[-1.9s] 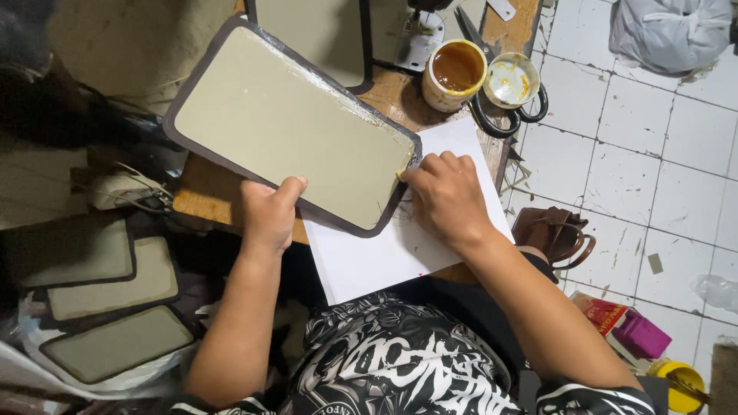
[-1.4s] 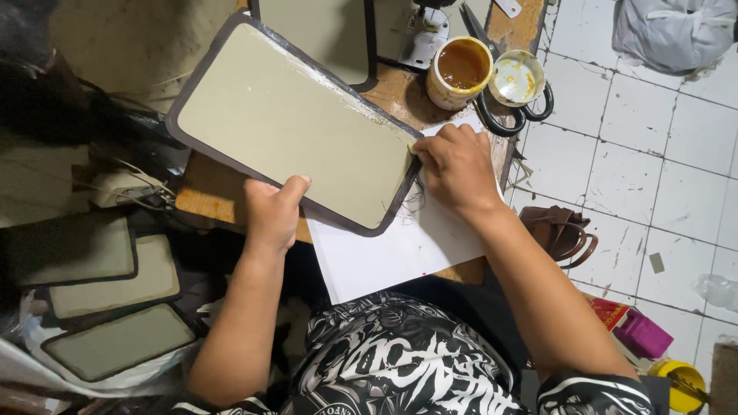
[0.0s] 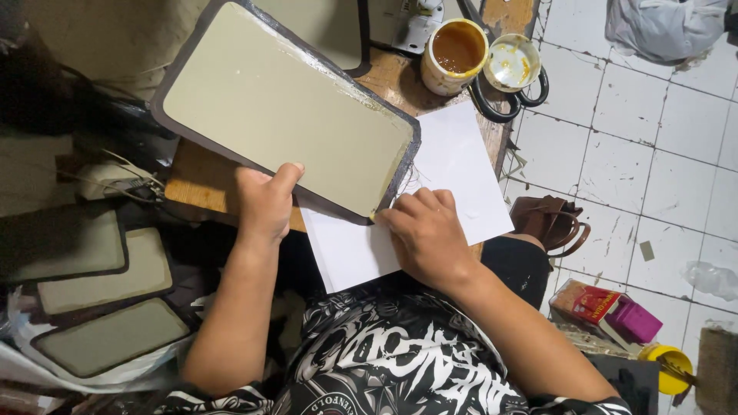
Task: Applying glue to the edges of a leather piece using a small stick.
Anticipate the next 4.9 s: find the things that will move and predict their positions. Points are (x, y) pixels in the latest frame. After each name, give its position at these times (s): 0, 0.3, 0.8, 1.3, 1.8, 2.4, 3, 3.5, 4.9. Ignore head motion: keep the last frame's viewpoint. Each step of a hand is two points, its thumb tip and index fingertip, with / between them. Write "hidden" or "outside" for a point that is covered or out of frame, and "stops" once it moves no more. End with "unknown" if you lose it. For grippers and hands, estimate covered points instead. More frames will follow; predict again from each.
beige leather panel with dark border: (286, 111) (288, 111) (268, 121) (275, 143) (281, 153) (288, 154) (286, 153) stops
small glue stick: (374, 218) (377, 223) (413, 223) (411, 223) (489, 131) (464, 50) (491, 84) (393, 159) (384, 157)
left hand: (293, 176)/(282, 156) (293, 175)/(281, 155) (269, 173)/(258, 158) (303, 184)/(271, 160) (193, 198)/(188, 169) (224, 188)/(204, 161) (222, 187)/(197, 162) (225, 183)/(202, 162) (225, 181)/(200, 160)
right hand: (392, 224)/(383, 223) (394, 234)/(385, 229) (420, 236)/(413, 224) (418, 236)/(411, 224) (482, 144)/(504, 118) (472, 49)/(467, 46) (502, 102)/(492, 89) (412, 165)/(401, 162) (400, 158)/(391, 157)

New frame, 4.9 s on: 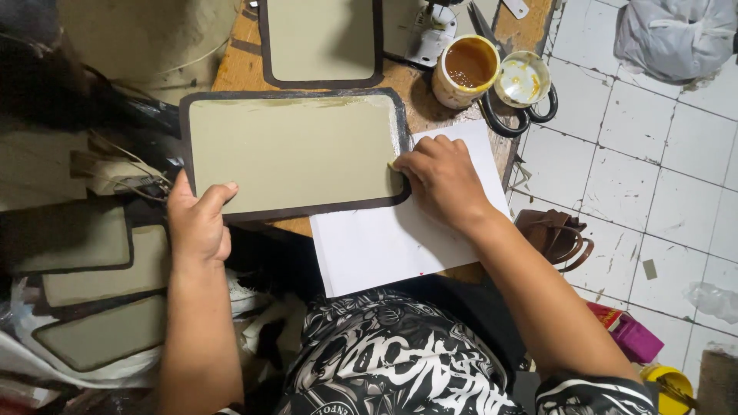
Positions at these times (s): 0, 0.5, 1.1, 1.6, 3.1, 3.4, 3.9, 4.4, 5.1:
beige leather panel with dark border: (296, 153) (295, 156) (291, 167) (298, 173) (320, 190) stops
small glue stick: (393, 166) (397, 196) (432, 211) (437, 213) (493, 52) (503, 87) (430, 158) (398, 189) (381, 210)
left hand: (236, 183)/(213, 161) (236, 186)/(213, 163) (195, 216)/(192, 189) (255, 270)/(249, 223) (266, 242)/(256, 212) (268, 243)/(257, 214) (275, 238)/(261, 220) stops
right hand: (409, 168)/(401, 166) (416, 206)/(402, 202) (443, 225)/(434, 213) (446, 226)/(439, 213) (496, 52)/(500, 42) (507, 92)/(506, 81) (442, 168)/(433, 157) (412, 197)/(404, 195) (394, 214)/(387, 213)

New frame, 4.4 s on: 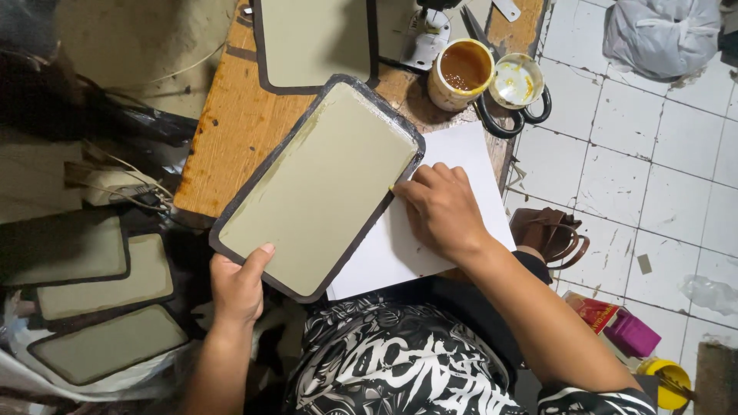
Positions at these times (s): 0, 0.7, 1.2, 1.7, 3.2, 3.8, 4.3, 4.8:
beige leather panel with dark border: (318, 188) (318, 188) (318, 192) (318, 190) (332, 177) (335, 173) stops
small glue stick: (393, 188) (377, 209) (411, 146) (401, 177) (492, 103) (466, 66) (500, 87) (427, 159)
left hand: (273, 240)/(256, 222) (273, 243)/(258, 223) (273, 241)/(256, 222) (273, 242)/(256, 222) (297, 236)/(277, 210) (285, 235)/(281, 214) (294, 238)/(276, 211) (303, 241)/(280, 217)
right hand: (407, 196)/(399, 193) (390, 213)/(382, 212) (426, 151)/(416, 153) (417, 181)/(403, 184) (491, 113)/(506, 79) (484, 70)/(463, 57) (506, 91)/(502, 79) (435, 175)/(429, 157)

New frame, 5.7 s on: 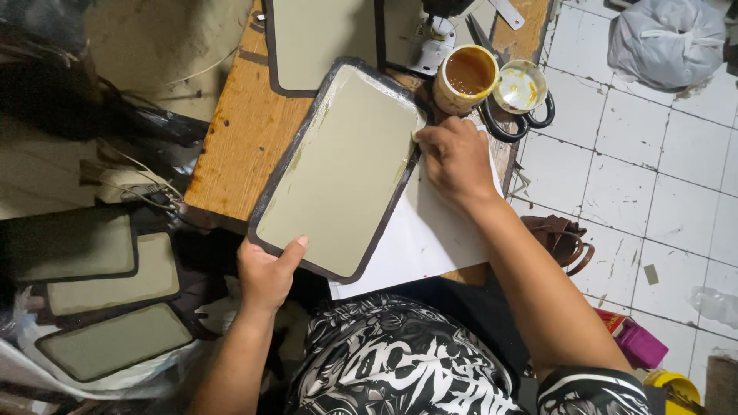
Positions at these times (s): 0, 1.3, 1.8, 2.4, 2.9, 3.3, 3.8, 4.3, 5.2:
small glue stick: (416, 136) (406, 177) (481, 68) (497, 94) (438, 182) (388, 203) (383, 202) (404, 180) (372, 257)
right hand: (425, 145)/(421, 141) (423, 185)/(410, 178) (487, 69)/(480, 63) (501, 100)/(499, 89) (445, 193)/(443, 176) (404, 206)/(394, 203) (402, 210)/(388, 207) (422, 189)/(411, 186) (391, 265)/(381, 260)

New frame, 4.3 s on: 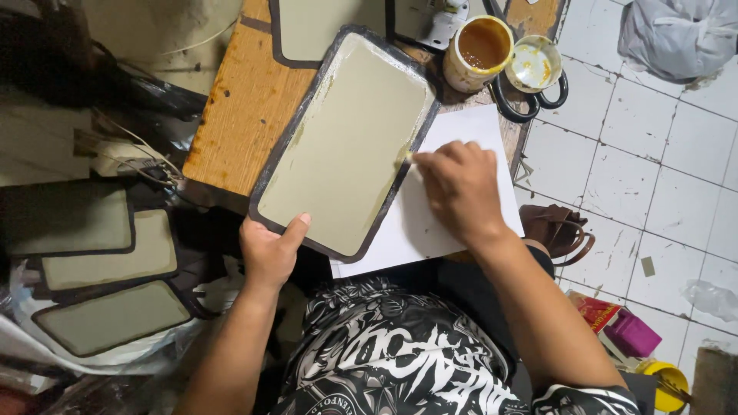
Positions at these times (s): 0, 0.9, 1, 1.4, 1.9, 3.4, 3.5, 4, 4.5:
beige leather panel with dark border: (345, 143) (344, 147) (345, 152) (356, 172) (352, 159) (330, 115) (331, 117) (332, 112) (329, 108)
small glue stick: (411, 157) (375, 235) (392, 217) (437, 209) (448, 203) (484, 38) (490, 41) (501, 85) (395, 154)
left hand: (310, 213)/(291, 193) (312, 215)/(287, 187) (312, 223)/(280, 186) (272, 195)/(296, 175) (312, 191)/(316, 158) (299, 147)/(290, 110) stops
right hand: (429, 167)/(418, 162) (395, 243)/(385, 238) (413, 230)/(399, 221) (444, 220)/(437, 208) (456, 216)/(449, 203) (499, 50)/(478, 43) (497, 37)/(482, 35) (517, 93)/(504, 86) (415, 163)/(401, 156)

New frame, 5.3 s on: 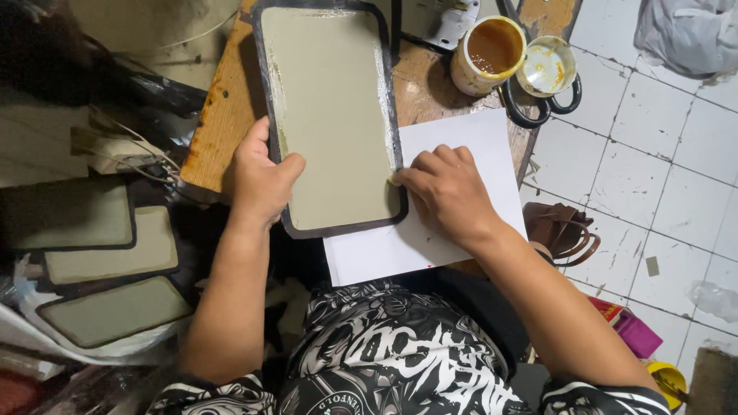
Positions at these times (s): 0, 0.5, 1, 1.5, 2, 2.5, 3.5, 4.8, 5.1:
beige leather panel with dark border: (330, 118) (327, 117) (328, 116) (328, 126) (275, 119) (266, 143) (266, 148) (262, 141) (263, 141)
small glue stick: (393, 179) (403, 209) (413, 204) (413, 232) (429, 236) (443, 218) (513, 45) (387, 151) (383, 164)
left hand: (299, 159)/(294, 113) (298, 161)/(290, 116) (300, 161)/(290, 116) (297, 157)/(286, 122) (239, 162)/(231, 136) (272, 194)/(244, 163) (263, 202)/(252, 188) (262, 188)/(240, 169) (262, 188)/(243, 171)
right hand: (409, 180)/(401, 181) (422, 211)/(410, 210) (427, 216)/(415, 209) (433, 244)/(419, 237) (441, 248)/(431, 240) (451, 234)/(443, 222) (518, 44)/(508, 36) (402, 154)/(392, 154) (397, 164)/(389, 165)

